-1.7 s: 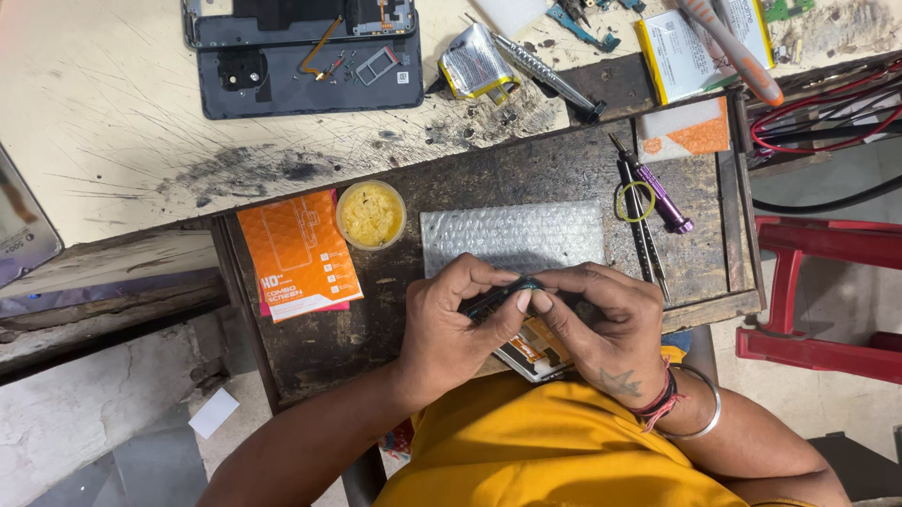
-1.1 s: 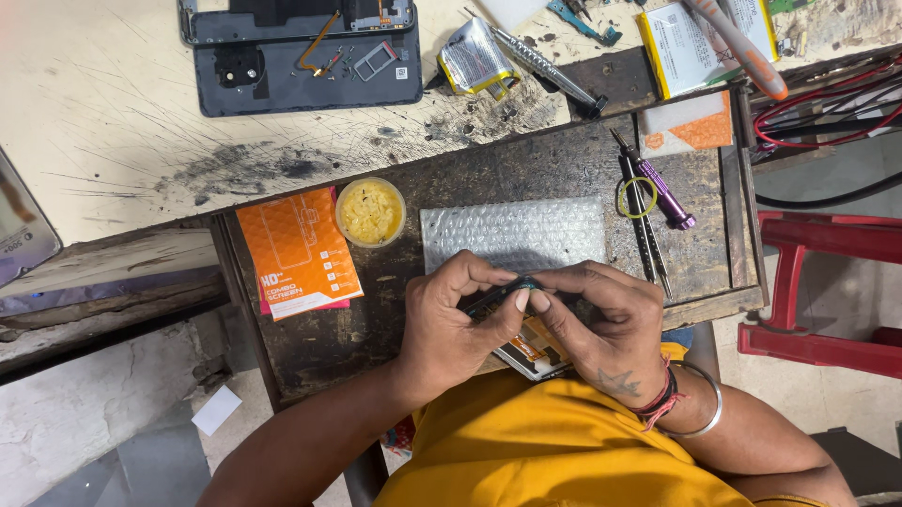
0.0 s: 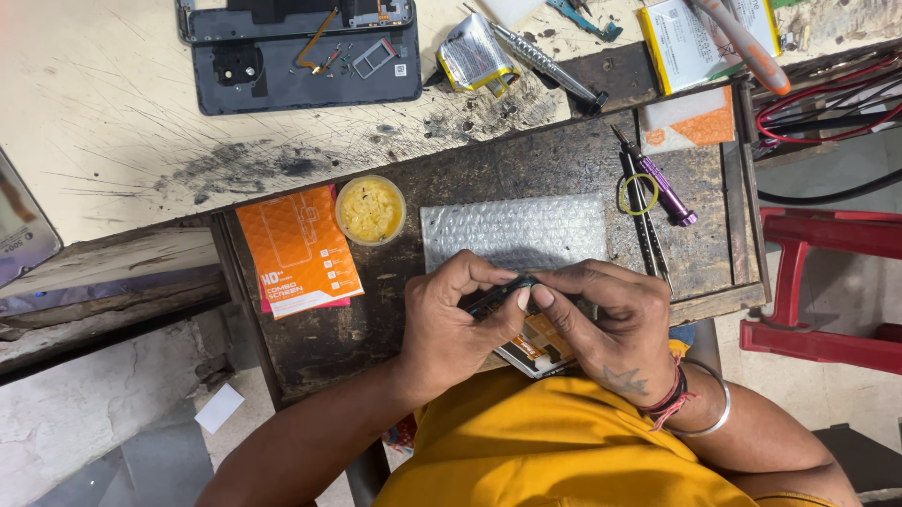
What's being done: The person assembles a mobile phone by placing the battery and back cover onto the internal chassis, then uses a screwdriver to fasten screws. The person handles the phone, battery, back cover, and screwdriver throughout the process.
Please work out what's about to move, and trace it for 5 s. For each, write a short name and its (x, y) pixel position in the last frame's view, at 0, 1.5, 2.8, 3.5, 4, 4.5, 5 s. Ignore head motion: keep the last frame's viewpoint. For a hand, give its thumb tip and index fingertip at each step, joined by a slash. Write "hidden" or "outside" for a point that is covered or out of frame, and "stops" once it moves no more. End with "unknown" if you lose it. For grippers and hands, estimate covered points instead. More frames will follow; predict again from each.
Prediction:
open phone chassis: (526, 330) (539, 315) (510, 241) (521, 242) stops
thin orange flex cable: (316, 39) (316, 39) (316, 39) (316, 39) (316, 39) (325, 33) (319, 4)
left hand: (528, 293)/(508, 281) (527, 286)/(527, 281) (449, 224)/(435, 194) (351, 170)/(341, 145) (259, 60)/(270, 37) (323, 60)/(295, 61) (330, 34)/(320, 44)
right hand: (538, 294)/(540, 279) (570, 304)/(564, 286) (560, 286)/(559, 200) (622, 208)/(620, 175) (616, 198)/(609, 168) (628, 181)/(622, 159) (636, 152)/(634, 133)

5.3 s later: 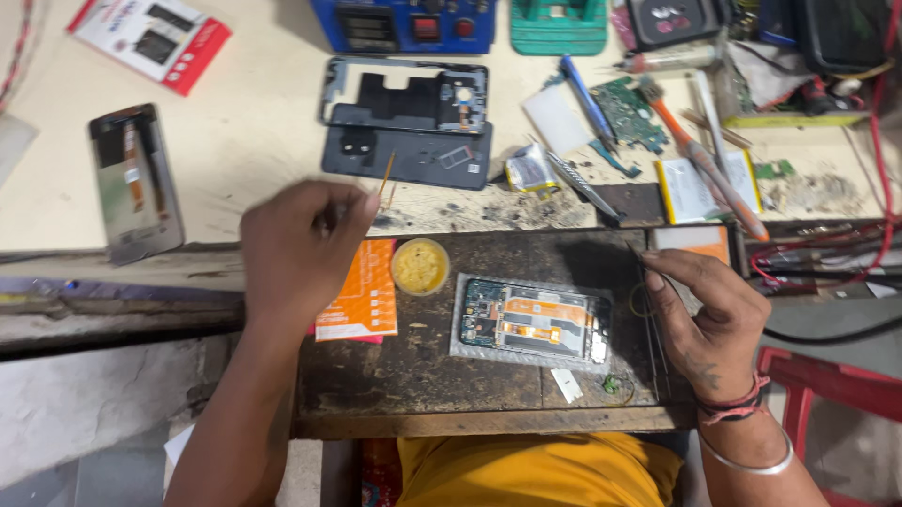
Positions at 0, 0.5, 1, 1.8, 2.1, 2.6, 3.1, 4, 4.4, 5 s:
open phone chassis: (534, 320) (534, 320) (534, 320) (534, 320) (513, 317) (513, 310) (504, 309) stops
white battery with yellow edges: (708, 187) (679, 192) (725, 221) (545, 366) (564, 314) (542, 319) (533, 314) (511, 303) (504, 303) (512, 312)
thin orange flex cable: (386, 176) (408, 347) (420, 360) hidden hidden hidden hidden hidden hidden hidden
orange and grey toothbrush: (700, 158) (705, 127) (700, 141) stops
flat metal tweezers: (712, 124) (696, 103) (711, 124) stops
left hand: (375, 197)/(362, 199) (394, 359)/(382, 348) (405, 367)/(391, 362) (540, 399)/(532, 343) (500, 377)/(490, 269) (497, 370)/(488, 275) (501, 370)/(492, 276) (504, 366)/(495, 282) (504, 364)/(496, 280) (493, 348)/(488, 284)
right hand: (653, 274)/(654, 258) (665, 242)/(682, 160) (717, 234)/(726, 203) (592, 397)/(589, 332) (610, 313)/(603, 297) (583, 328)/(580, 303) (582, 336)/(574, 301) (535, 359)/(515, 297) (528, 359)/(515, 296) (519, 356)/(507, 297)

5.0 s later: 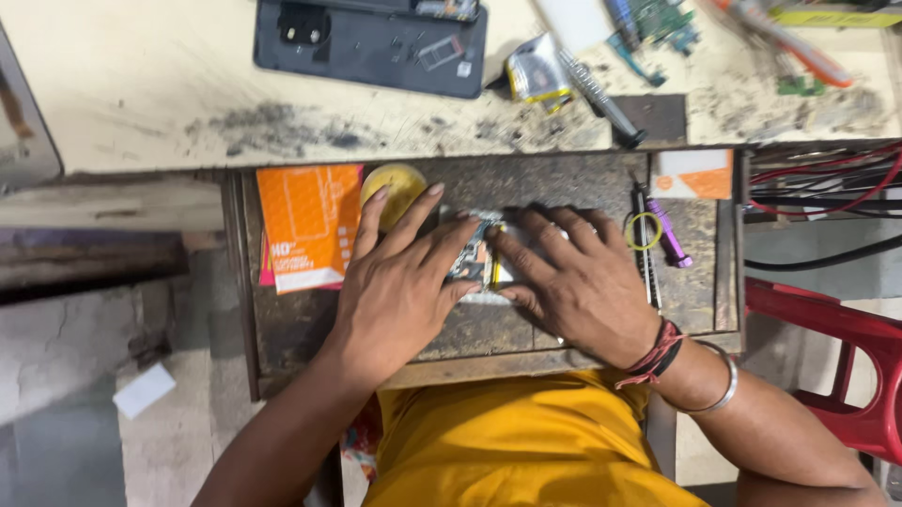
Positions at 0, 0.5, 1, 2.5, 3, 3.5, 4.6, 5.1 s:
thin orange flex cable: hidden hidden hidden hidden (407, 302) (407, 302) (422, 293) (432, 296)
left hand: (476, 286)/(470, 218) (471, 286)/(465, 219) (476, 286)/(472, 218) (408, 254)/(406, 242) (345, 295)/(339, 282) (357, 308)/(350, 295) (415, 320)/(406, 316) (425, 316)/(415, 314)
right hand: (504, 294)/(492, 233) (499, 292)/(485, 232) (504, 291)/(491, 232) (704, 358)/(698, 319) (748, 364)/(741, 340) (782, 358)/(766, 344) (679, 320)/(663, 315) (619, 323)/(604, 314)

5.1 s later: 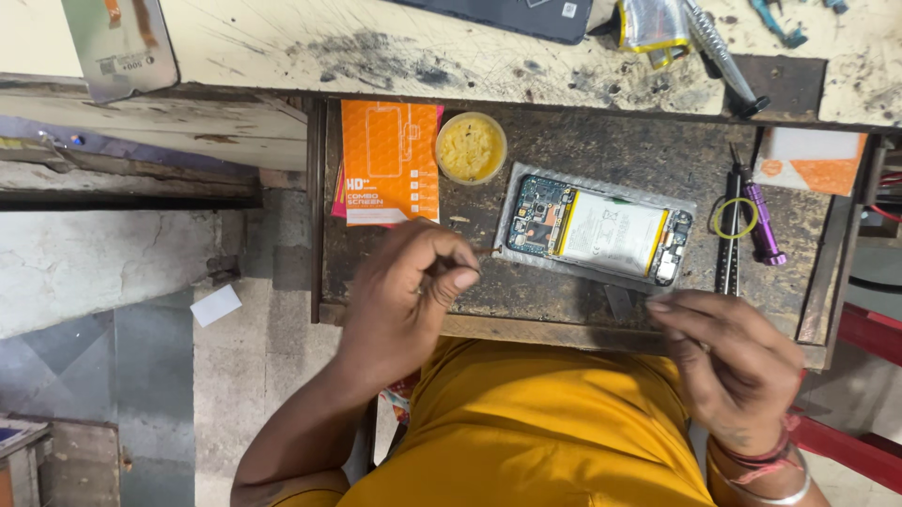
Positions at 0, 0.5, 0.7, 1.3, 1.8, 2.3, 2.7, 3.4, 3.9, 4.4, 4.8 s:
thin orange flex cable: (486, 253) (567, 271) (575, 281) (577, 262) (573, 259) (568, 258) (566, 256) (563, 255) (563, 254) (567, 254) (573, 256)
left hand: (475, 273)/(465, 270) (557, 297)/(558, 294) (561, 297)/(560, 293) (538, 240)/(529, 207) (545, 248)/(541, 203) (547, 250)/(540, 199) (545, 250)/(540, 200) (539, 252)/(541, 204) (539, 252)/(532, 200) (539, 248)/(536, 202) (539, 247)/(532, 215)
right hand: (677, 317)/(663, 305) (584, 309)/(578, 286) (585, 302)/(579, 292) (609, 277)/(607, 266) (599, 274)/(600, 265) (592, 271)/(594, 264) (588, 268)/(591, 259) (587, 265)/(589, 254) (586, 268)/(586, 252) (588, 269)/(588, 250) (627, 285)/(633, 268)

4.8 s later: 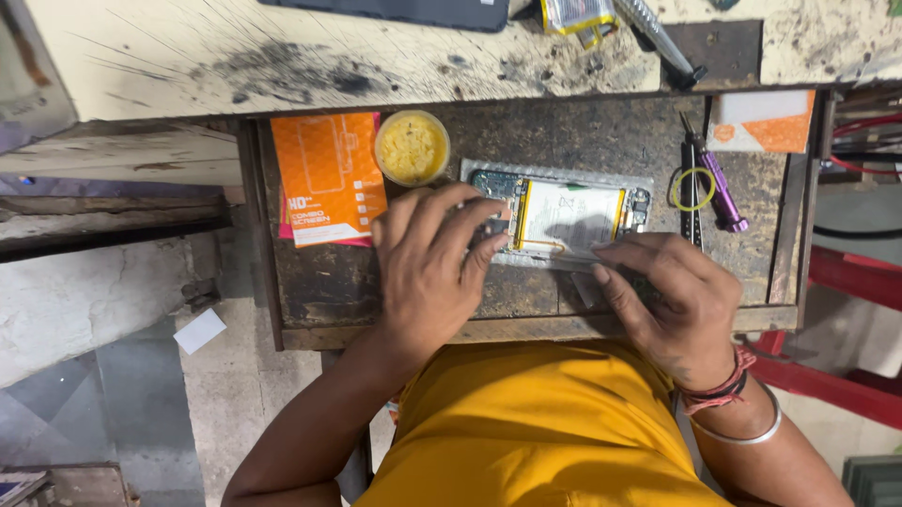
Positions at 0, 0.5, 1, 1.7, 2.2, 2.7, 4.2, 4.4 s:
left hand: (507, 238)/(497, 207) (499, 243)/(500, 216) (504, 246)/(502, 218) (509, 254)/(507, 220) (511, 257)/(504, 225) (351, 26)/outside outside (372, 73)/(382, 41)
right hand: (600, 265)/(604, 248) (561, 276)/(551, 253) (563, 272)/(559, 259) (555, 265)/(563, 254) (555, 278)/(563, 256) (604, 258)/(616, 247) (604, 237)/(615, 221) (611, 234)/(622, 218)

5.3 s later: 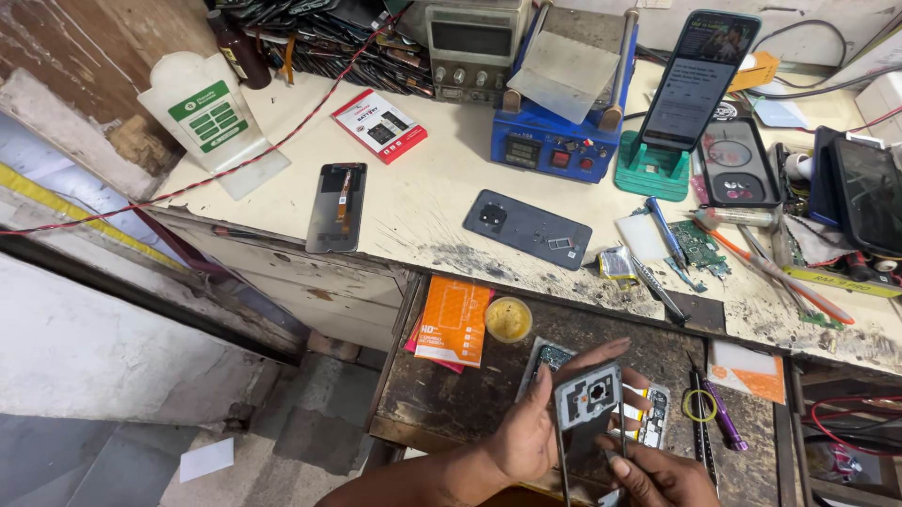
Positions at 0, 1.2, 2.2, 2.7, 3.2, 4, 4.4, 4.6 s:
grey phone inner frame with black film: (592, 430) (564, 388) (694, 437) (671, 435) (668, 431) (669, 427) (662, 428) (652, 431)
left hand: (536, 361)/(624, 343) (492, 325)/(559, 293) (563, 124)/(580, 88) (533, 62)/(542, 69) (568, 46)/(579, 33) (550, 62)/(561, 33) (546, 67)/(555, 35) (545, 64)/(550, 34)
right hand: (613, 457)/(608, 443) outside/(597, 440) (700, 484)/(717, 458) (678, 486)/(701, 462) (676, 486)/(697, 464) (675, 478)/(697, 455) (670, 472)/(686, 446) (661, 474)/(675, 447)

